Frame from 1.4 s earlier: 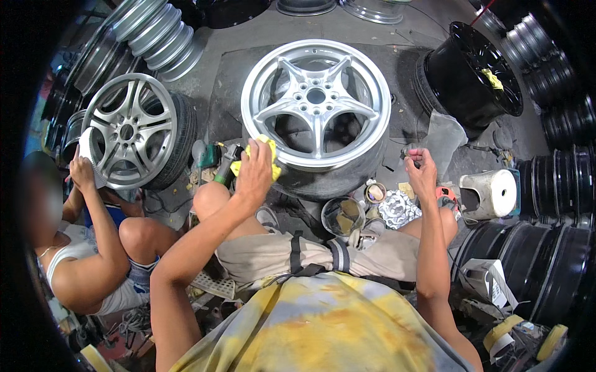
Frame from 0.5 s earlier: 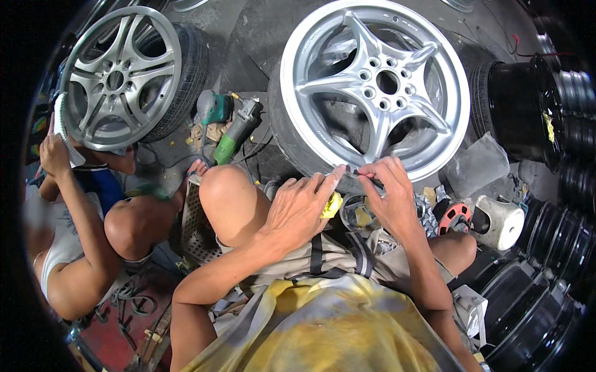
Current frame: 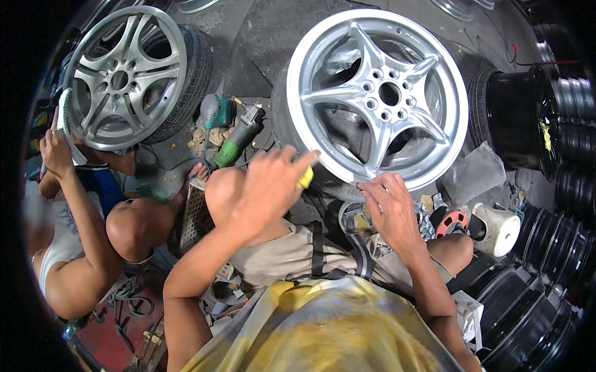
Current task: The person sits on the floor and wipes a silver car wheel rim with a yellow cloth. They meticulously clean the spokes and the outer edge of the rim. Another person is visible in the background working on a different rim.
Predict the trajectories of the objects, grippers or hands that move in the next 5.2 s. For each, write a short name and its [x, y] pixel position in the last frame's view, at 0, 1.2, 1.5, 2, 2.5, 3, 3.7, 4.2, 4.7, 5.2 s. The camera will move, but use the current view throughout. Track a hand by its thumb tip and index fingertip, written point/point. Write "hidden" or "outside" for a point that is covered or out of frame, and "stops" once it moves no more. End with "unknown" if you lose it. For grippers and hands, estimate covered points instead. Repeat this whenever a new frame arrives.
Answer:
yellow cloth: [305, 177] [308, 49] [298, 46] [282, 76] [296, 117] [436, 99] [433, 121] [380, 69] [392, 128] [274, 110]
small sandpaper piece: [359, 185] [323, 154] [325, 161] [293, 101] [401, 182] [465, 212] [443, 204] [441, 193] [437, 175] [449, 115]
left hand: [294, 180]/[314, 151] [315, 50]/[297, 46] [303, 47]/[294, 46] [293, 54]/[291, 56] [302, 96]/[298, 95] [447, 117]/[431, 96] [410, 115]/[431, 114] [367, 88]/[379, 66] [372, 152]/[385, 141] [282, 86]/[284, 101]
right hand: [370, 196]/[366, 186] [338, 166]/[334, 162] [337, 167]/[334, 163] [301, 109]/[301, 106] [404, 188]/[407, 181] [462, 209]/[465, 205] [443, 203]/[445, 201] [438, 193]/[443, 190] [436, 181]/[441, 178] [449, 121]/[451, 122]

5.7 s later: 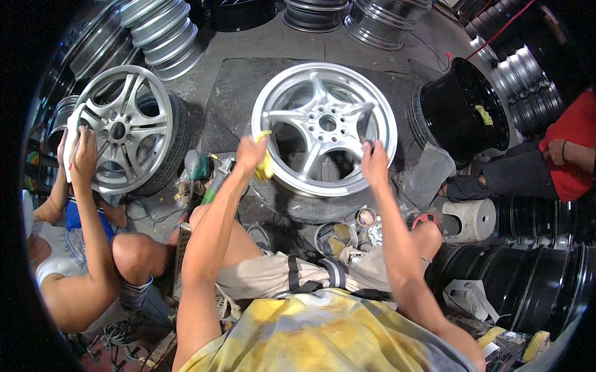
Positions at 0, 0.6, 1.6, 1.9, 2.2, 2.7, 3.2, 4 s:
yellow cloth: [264, 160] [279, 190] [257, 107] stops
small sandpaper piece: [370, 144] [373, 120] [387, 149] [385, 129] [381, 130] [382, 130] [382, 145] [366, 180]
left hand: [264, 137]/[260, 143] [283, 160]/[284, 173] [265, 103]/[251, 108] stops
right hand: [366, 143]/[371, 146] [377, 122]/[379, 121] [391, 162]/[390, 150] [388, 141]/[388, 132] [388, 142]/[385, 133] [389, 141]/[385, 132] [389, 157]/[385, 148] [376, 191]/[372, 181]

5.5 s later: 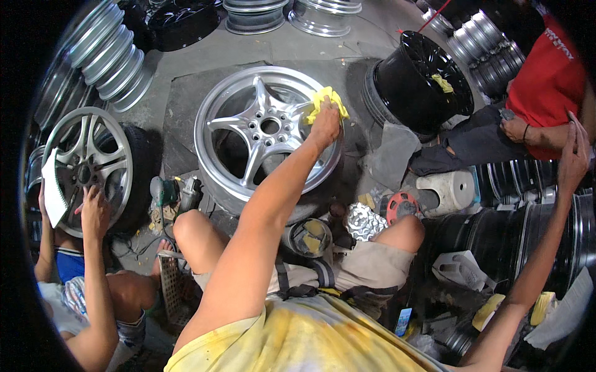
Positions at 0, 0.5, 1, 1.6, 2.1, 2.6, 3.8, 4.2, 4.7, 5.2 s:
yellow cloth: [327, 102] [262, 180] [200, 135] [195, 113] stops
small sandpaper piece: hidden hidden hidden [296, 188] [310, 180] [307, 182] [327, 172] [320, 174] [320, 179] [325, 181]
left hand: [334, 125]/[334, 111] [253, 174]/[249, 172] [212, 140]/[205, 149] [204, 111]/[197, 122] stops
right hand: [567, 127]/[566, 114] [368, 129]/[365, 130] [340, 134]/[343, 140] [304, 198]/[301, 190] [312, 192]/[309, 185] [312, 188]/[310, 184] [336, 167]/[331, 174] [330, 172]/[327, 173] [324, 185]/[325, 179] [331, 179]/[325, 172]

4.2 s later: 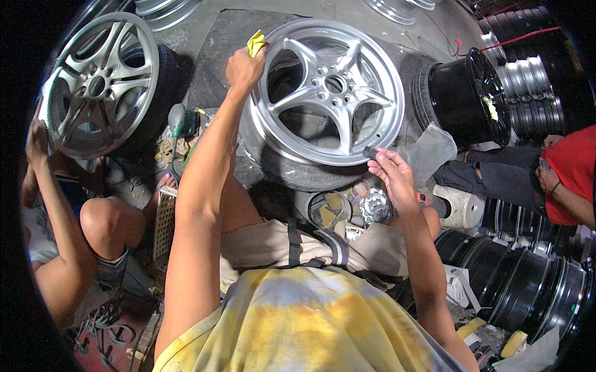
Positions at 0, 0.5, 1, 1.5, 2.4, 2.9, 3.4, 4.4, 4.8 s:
small sandpaper piece: [371, 153] [370, 157] [373, 160] [369, 158] [351, 157] [356, 153] [358, 158] [352, 157] [363, 152]
right hand: [383, 154]/[377, 153] [372, 164]/[374, 159] [380, 161]/[376, 152] [365, 174]/[368, 158] [355, 169]/[354, 158] [355, 166]/[353, 155] [359, 168]/[358, 158] [355, 167]/[354, 158] [359, 162]/[357, 154]

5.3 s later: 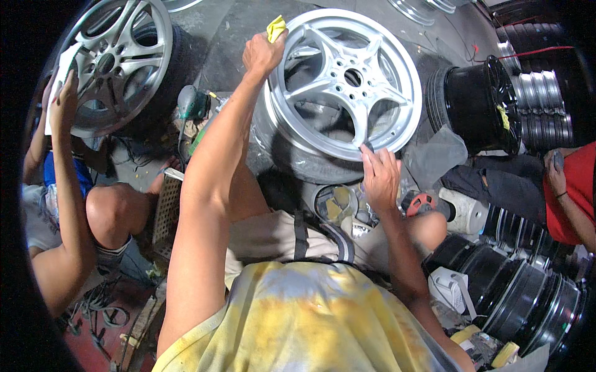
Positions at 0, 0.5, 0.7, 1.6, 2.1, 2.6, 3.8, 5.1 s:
yellow cloth: [276, 28] [275, 29] [274, 29] [274, 28] [272, 28] [251, 20] [331, 208] [335, 161]
left hand: [286, 31]/[271, 38] [286, 34]/[271, 39] [285, 34]/[271, 39] [285, 33]/[271, 39] [284, 34]/[269, 40] [266, 17]/[242, 24] [349, 201]/[328, 197] [367, 167]/[376, 147]
right hand: [365, 159]/[365, 147] [367, 159]/[367, 149] [372, 159]/[371, 149] [371, 158]/[372, 149] [368, 160]/[367, 149] [363, 174]/[359, 167] [315, 201]/[314, 196] [314, 207]/[312, 203]

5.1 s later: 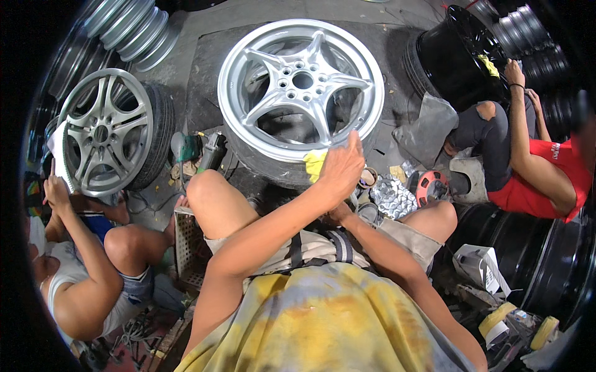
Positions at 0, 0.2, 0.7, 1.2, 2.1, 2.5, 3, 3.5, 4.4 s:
yellow cloth: [315, 165] [301, 163] [304, 191] [331, 188] [320, 184] [258, 152] [241, 132] [230, 66] [231, 65]
small sandpaper piece: hidden hidden hidden hidden hidden [363, 158] [368, 130] [371, 104] [312, 142]
left hand: [348, 161]/[352, 139] [333, 165]/[348, 142] [292, 163]/[302, 179] [332, 198]/[331, 176] [323, 181]/[315, 183] [257, 126]/[254, 131] [243, 109]/[244, 114] [240, 63]/[226, 70] [240, 63]/[227, 70]
right hand: [323, 212]/[321, 209] [330, 214]/[326, 211] [331, 204]/[336, 201] [334, 193]/[328, 187] [323, 201]/[315, 198] [354, 163]/[356, 169] [359, 71]/[368, 71] [361, 106]/[367, 109] [311, 151]/[308, 148]

